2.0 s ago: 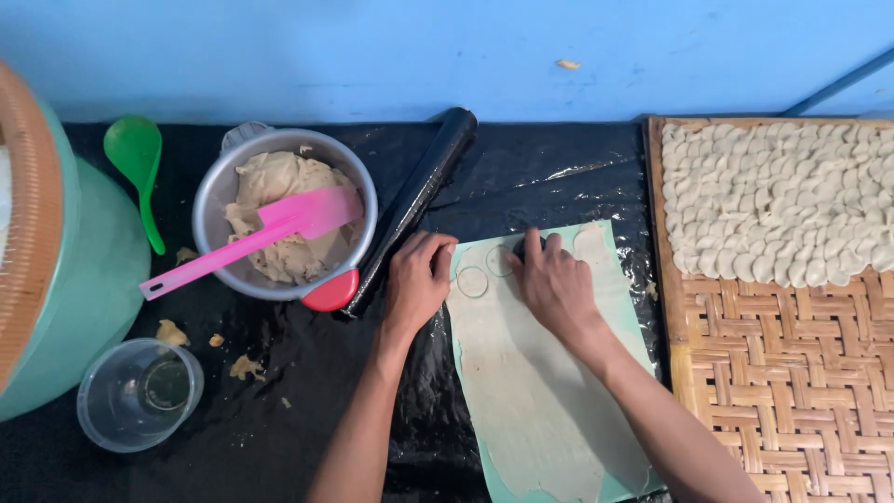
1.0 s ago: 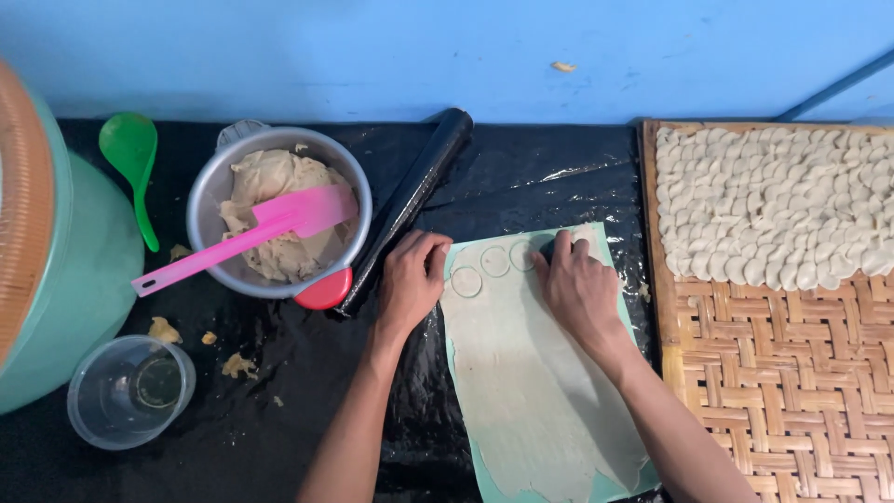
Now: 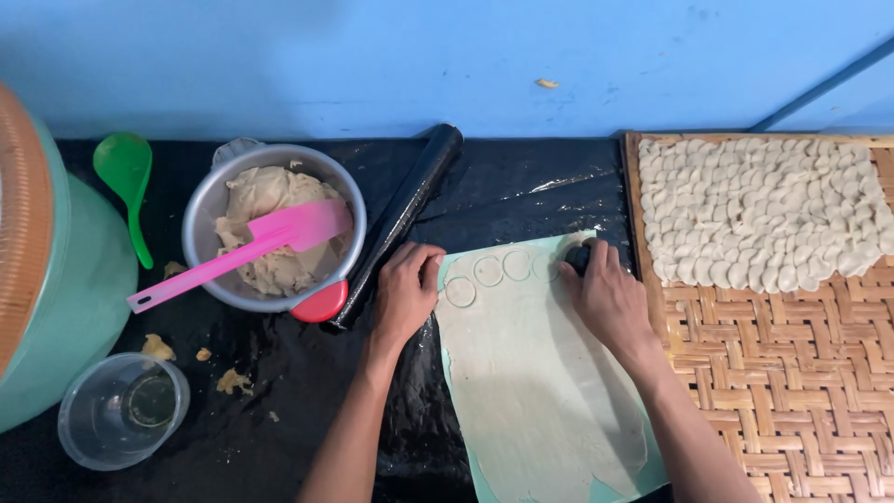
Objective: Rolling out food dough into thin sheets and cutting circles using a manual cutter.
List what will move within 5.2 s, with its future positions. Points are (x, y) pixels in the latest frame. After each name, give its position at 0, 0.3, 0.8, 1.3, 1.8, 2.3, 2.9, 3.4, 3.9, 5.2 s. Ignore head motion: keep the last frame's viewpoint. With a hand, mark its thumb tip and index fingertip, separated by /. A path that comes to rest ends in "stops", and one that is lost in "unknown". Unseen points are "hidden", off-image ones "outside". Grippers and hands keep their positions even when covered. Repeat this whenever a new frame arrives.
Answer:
small black round dough cutter: (578, 257) (569, 254) (619, 258) (477, 319) (451, 321) (466, 310) (482, 299) (477, 295) (493, 293) (512, 289)
right hand: (562, 264)/(593, 251) (559, 253)/(593, 253) (607, 254)/(628, 249) (464, 332)/(489, 302) (437, 327)/(469, 313) (450, 323)/(474, 303) (469, 314)/(494, 288) (464, 310)/(493, 286) (478, 308)/(498, 285) (500, 300)/(525, 280)

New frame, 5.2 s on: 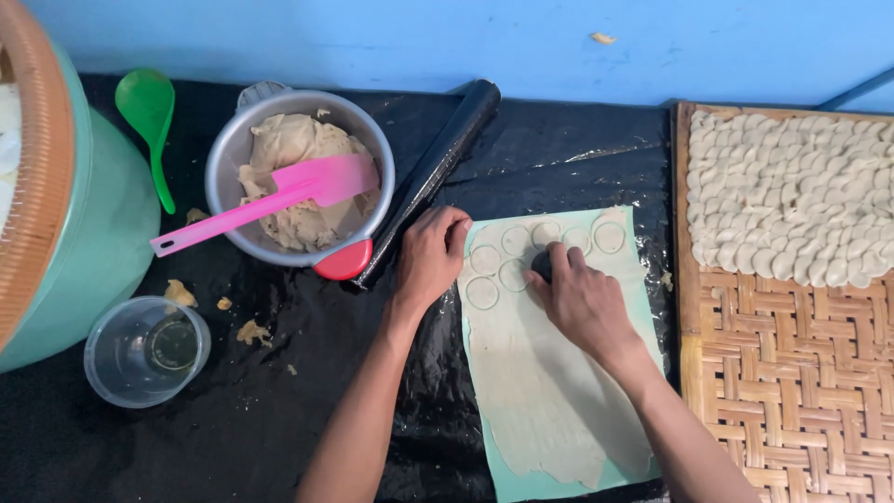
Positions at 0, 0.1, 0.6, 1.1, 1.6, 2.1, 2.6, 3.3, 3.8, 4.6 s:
small black round dough cutter: (543, 264) (553, 260) (588, 273) (575, 272) (633, 266) (616, 268) (610, 266) (649, 227) (664, 207) (487, 288)
green mat with rolled dough sheet: (563, 352) (563, 352) (563, 352) (563, 352) (563, 352) (563, 352) (563, 352) (571, 351) (574, 324) (565, 321)
left hand: (466, 222)/(461, 222) (466, 221)/(462, 221) (468, 223)/(462, 224) (468, 223)/(462, 224) (469, 221)/(464, 222) (469, 223)/(464, 223) (469, 223)/(465, 223) (476, 221)/(472, 219) (480, 200)/(482, 189) (474, 197)/(480, 185)
right hand: (530, 275)/(557, 256) (537, 271)/(563, 254) (574, 282)/(604, 259) (561, 277)/(591, 266) (614, 271)/(642, 261) (597, 271)/(630, 262) (598, 266)/(632, 258) (646, 222)/(657, 232) (653, 200)/(657, 221) (475, 298)/(508, 287)

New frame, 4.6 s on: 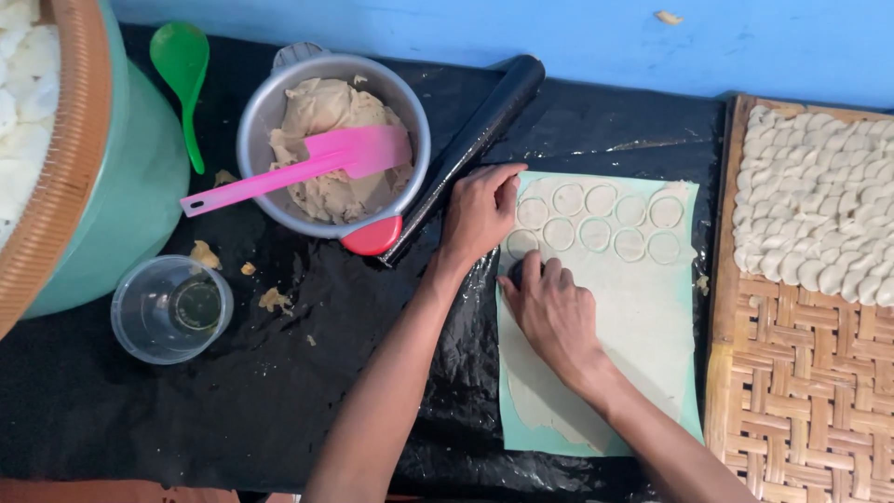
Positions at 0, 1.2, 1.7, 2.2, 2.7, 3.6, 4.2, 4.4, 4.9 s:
small black round dough cutter: (517, 275) (555, 265) (550, 266) (608, 254) (589, 268) (644, 272) (615, 272) (615, 276) (628, 273)
right hand: (504, 284)/(539, 277) (544, 280)/(569, 240) (533, 279)/(559, 263) (588, 261)/(609, 253) (573, 276)/(603, 254) (627, 274)/(654, 264) (599, 274)/(637, 279) (595, 282)/(629, 274) (608, 277)/(638, 272)

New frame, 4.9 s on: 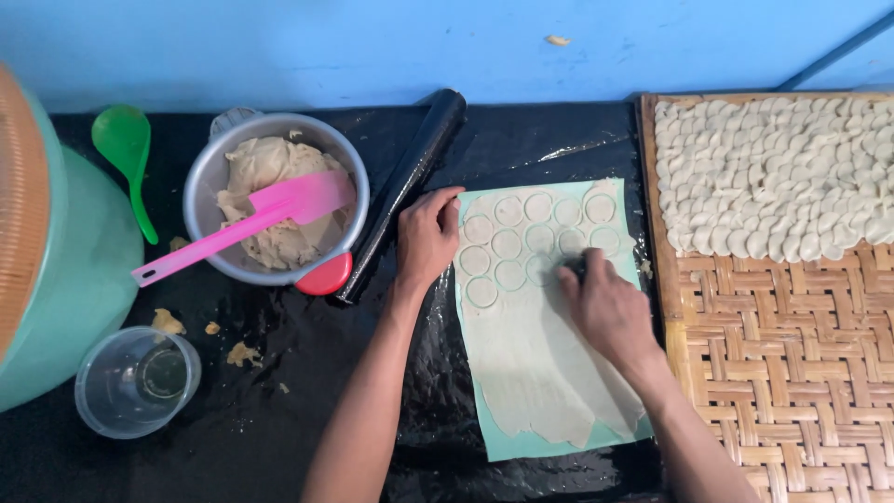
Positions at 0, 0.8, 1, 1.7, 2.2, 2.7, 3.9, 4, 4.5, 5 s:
small black round dough cutter: (577, 265) (603, 266) (602, 268) (593, 490) (573, 444) (494, 304) (500, 281) (518, 279) (503, 273) (502, 275)
green mat with rolled dough sheet: (553, 316) (553, 316) (553, 316) (562, 319) (561, 287) (553, 284) stops
right hand: (559, 272)/(586, 262) (592, 265)/(628, 268) (583, 274)/(617, 273) (589, 493)/(587, 474) (570, 444)/(577, 426) (481, 320)/(504, 287) (481, 295)/(507, 279) (500, 291)/(529, 266) (485, 283)/(516, 273) (488, 289)/(514, 273)

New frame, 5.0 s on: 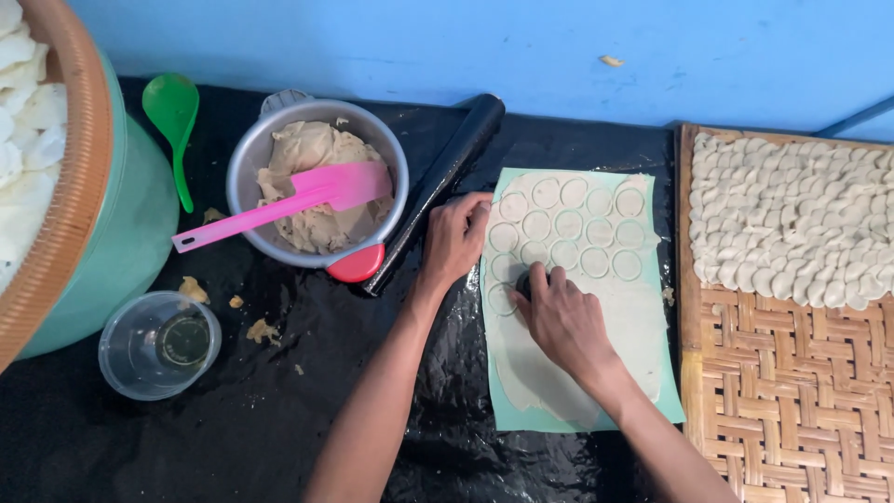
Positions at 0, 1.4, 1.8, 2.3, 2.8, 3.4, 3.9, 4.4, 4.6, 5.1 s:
small black round dough cutter: (527, 284) (556, 282) (603, 293) (591, 289) (591, 289) (639, 306) (628, 298) (640, 293) (593, 397) (547, 448)
left hand: (485, 203)/(492, 196) (490, 204)/(489, 199) (492, 206)/(494, 198) (491, 205)/(493, 199) (492, 206)/(493, 199) (495, 207)/(497, 201) (494, 208)/(494, 201) (493, 207)/(493, 200) (495, 205)/(496, 197) (496, 198)/(483, 224)
right hand: (511, 295)/(538, 283) (544, 288)/(575, 282) (591, 299)/(622, 283) (579, 285)/(614, 289) (576, 291)/(610, 289) (622, 311)/(656, 298) (612, 301)/(645, 300) (621, 297)/(651, 297) (584, 412)/(593, 389) (536, 459)/(555, 424)

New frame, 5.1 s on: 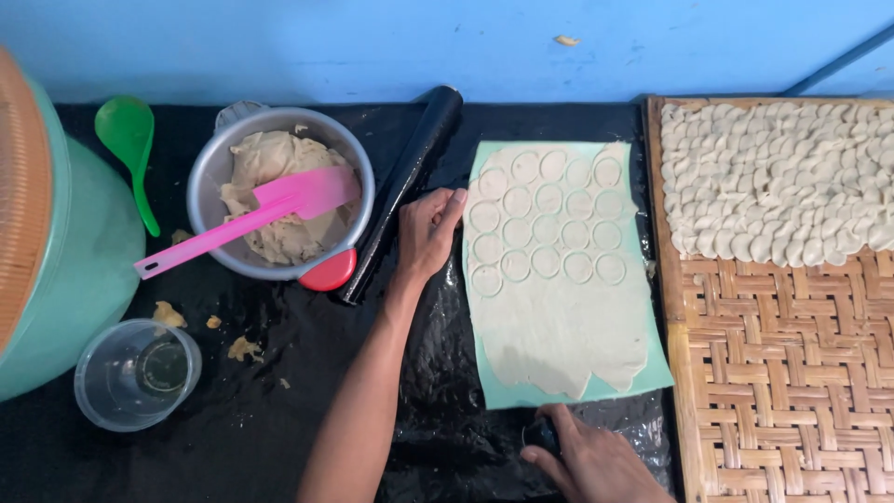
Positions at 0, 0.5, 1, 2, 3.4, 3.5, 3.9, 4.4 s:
small black round dough cutter: (541, 436) (500, 307) (480, 299) (519, 284) (548, 280) (547, 278) (606, 297) (576, 283)
left hand: (462, 191)/(454, 218) (461, 193)/(460, 207) (461, 196)/(460, 204) (469, 198)/(466, 205) (465, 227)/(466, 196) stops
right hand: (529, 449)/(547, 410) (486, 325)/(513, 293) (467, 304)/(501, 286) (501, 293)/(535, 285) (529, 291)/(561, 281) (535, 279)/(569, 274) (593, 298)/(627, 284) (567, 281)/(603, 283)

